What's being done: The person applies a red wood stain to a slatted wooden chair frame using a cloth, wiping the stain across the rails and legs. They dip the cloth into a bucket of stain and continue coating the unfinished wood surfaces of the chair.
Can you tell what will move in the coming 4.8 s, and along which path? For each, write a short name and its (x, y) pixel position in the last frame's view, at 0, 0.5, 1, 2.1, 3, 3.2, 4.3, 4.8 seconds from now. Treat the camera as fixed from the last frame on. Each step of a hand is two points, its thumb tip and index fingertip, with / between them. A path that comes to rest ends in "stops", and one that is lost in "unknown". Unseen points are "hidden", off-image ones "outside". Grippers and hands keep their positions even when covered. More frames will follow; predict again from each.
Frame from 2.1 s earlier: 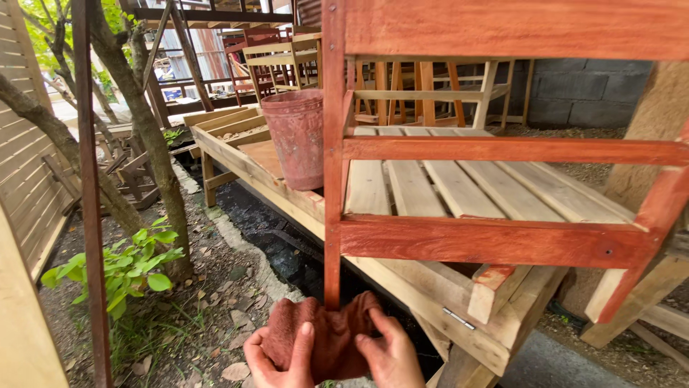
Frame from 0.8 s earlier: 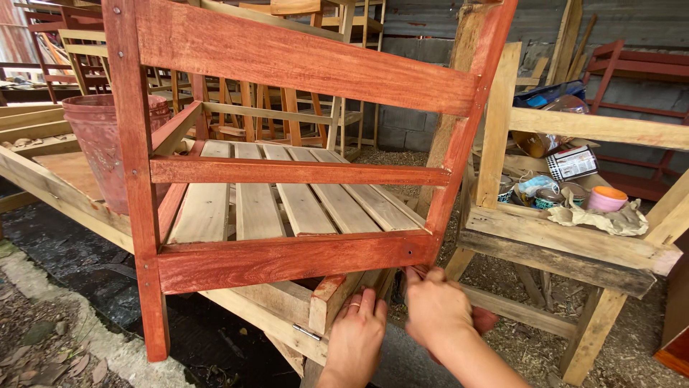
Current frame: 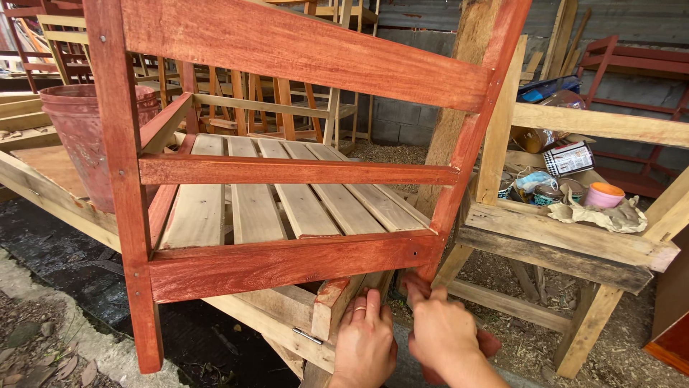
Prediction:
reddish-brown staining cloth: (452, 332) (453, 329) (450, 350) (433, 340) (461, 261) (440, 255) (475, 315) (468, 279)
right hand: (422, 339)/(415, 285) (425, 347)/(413, 295) (418, 360)/(417, 327) (420, 324)/(416, 273) (466, 245)/(496, 199) (442, 236)/(463, 188) (470, 321)/(454, 273) (453, 237)/(454, 204)

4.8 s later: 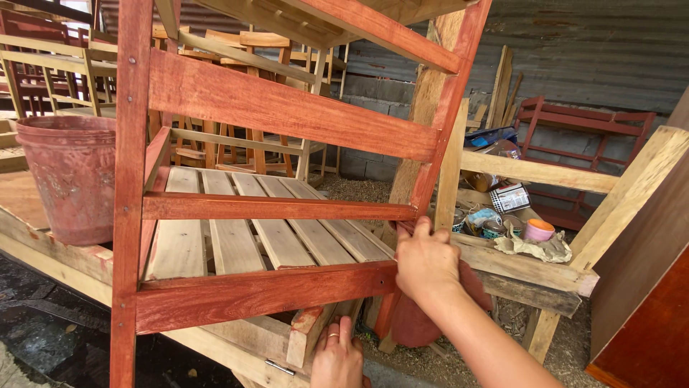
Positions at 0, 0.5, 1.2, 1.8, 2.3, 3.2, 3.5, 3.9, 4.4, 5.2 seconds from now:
reddish-brown staining cloth: (425, 307) (448, 315) (428, 326) (431, 335) (426, 325) (461, 266) (438, 252) (476, 278) (448, 273) (468, 286)
left hand: (361, 372)/(351, 337) (348, 330)/(355, 294) (342, 304)/(344, 264) (343, 302)/(351, 264) (344, 304)/(353, 266) (342, 309)/(356, 270) (343, 309)/(357, 269) (345, 311)/(357, 274) stops
right hand: (412, 269)/(412, 240) (424, 278)/(413, 232) (412, 293)/(401, 254) (419, 302)/(404, 257) (413, 292)/(401, 258) (434, 216)/(430, 179) (427, 214)/(424, 173) (463, 233)/(441, 187) (429, 237)/(410, 202) (454, 244)/(432, 203)

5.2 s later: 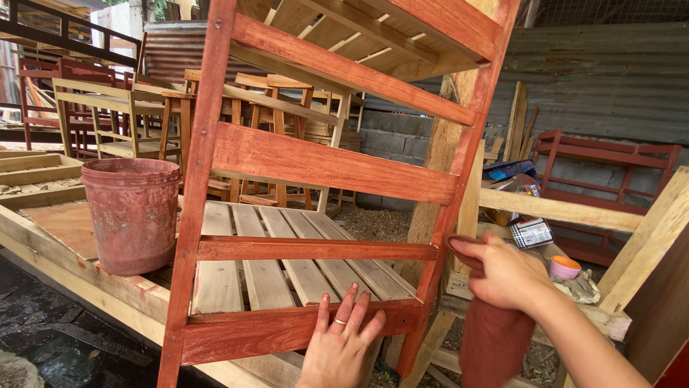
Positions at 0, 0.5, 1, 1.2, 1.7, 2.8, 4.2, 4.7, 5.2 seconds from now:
reddish-brown staining cloth: (493, 329) (454, 322) (462, 253) (456, 229) (434, 295) outside (572, 211) (575, 238) (549, 191)
left hand: (367, 348)/(378, 313) (363, 346)/(375, 311) (368, 348)/(377, 314) (374, 344)/(377, 308) (375, 347)/(374, 313) (361, 351)/(377, 318) (491, 260)/(475, 259) (503, 232)/(485, 243) (498, 193)/(484, 214)
right hand: (477, 285)/(453, 242) (442, 282)/(428, 240) (470, 221)/(480, 183) (455, 194)/(467, 151) (433, 265)/(451, 221) outside/(409, 372) (553, 205)/(569, 190) (558, 215)/(575, 195) (543, 178)/(575, 153)

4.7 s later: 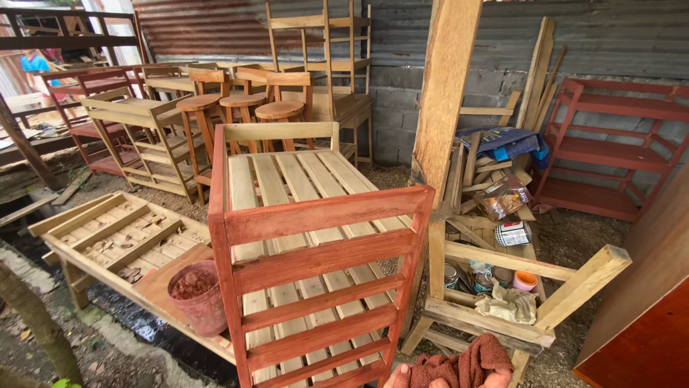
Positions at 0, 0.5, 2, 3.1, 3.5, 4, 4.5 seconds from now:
reddish-brown staining cloth: (463, 366) (450, 337) (445, 298) (404, 271) (392, 287) (358, 277) (291, 285)
left hand: (425, 350)/(418, 347) (423, 325)/(418, 328) (426, 276)/(421, 277) (393, 259)/(393, 250) (383, 266)/(378, 268) (326, 264)/(330, 263) (250, 262)/(263, 256)
right hand: (447, 364)/(472, 332) (435, 349)/(470, 314) (455, 284)/(469, 290) (417, 254)/(426, 243) (406, 266)/(398, 254) (385, 250)/(378, 244) (304, 265)/(293, 248)

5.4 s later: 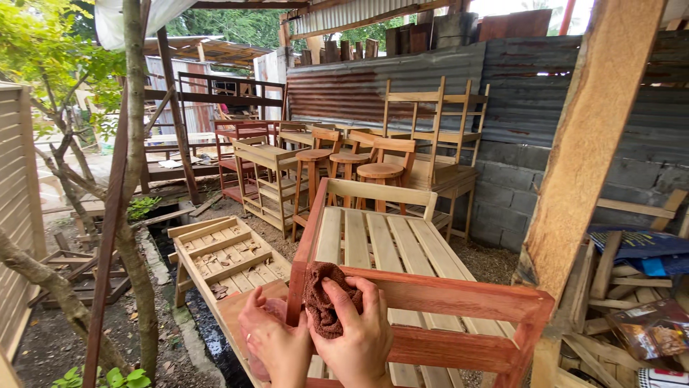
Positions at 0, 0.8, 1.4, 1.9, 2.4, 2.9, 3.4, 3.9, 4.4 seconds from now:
reddish-brown staining cloth: (328, 300) (524, 318) (489, 322) (337, 299) (332, 304) (545, 319) (417, 310) (368, 293) (584, 341)
left hand: (305, 310)/(258, 291) (296, 320)/(260, 285) (302, 317)/(281, 297) (296, 316)/(282, 297) (298, 318)/(285, 298) (300, 309)/(286, 288) (304, 304)/(290, 284) (306, 299)/(294, 279) (309, 292)/(298, 271)
right hand: (314, 314)/(328, 283) (506, 318)/(544, 312) (465, 321)/(503, 316) (312, 308)/(338, 286) (319, 322)/(330, 293) (525, 320)/(563, 319) (394, 310)/(423, 297) (356, 302)/(373, 280) (561, 335)/(602, 333)

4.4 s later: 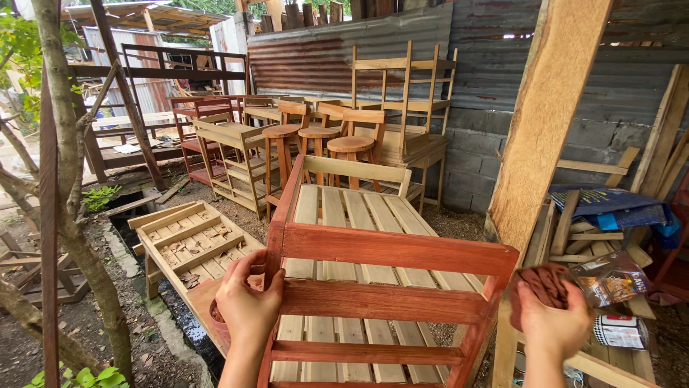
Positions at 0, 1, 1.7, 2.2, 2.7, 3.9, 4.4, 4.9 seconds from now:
reddish-brown staining cloth: (540, 293) (351, 313) (263, 331) (374, 329) (511, 340) (240, 346) (374, 339) (521, 357)
left hand: (278, 272)/(264, 252) (266, 292)/(246, 274) (260, 330)/(252, 316) (268, 336)/(254, 323) (267, 341)/(249, 326) (251, 355)/(253, 340) (301, 360)/(296, 343) (382, 381)/(374, 350)
right hand: (520, 290)/(555, 284) (340, 330)/(358, 303) (256, 351)/(261, 322) (365, 343)/(381, 320) (494, 337)/(523, 335) (224, 370)/(234, 338) (367, 349)/(385, 328) (503, 354)/(534, 352)

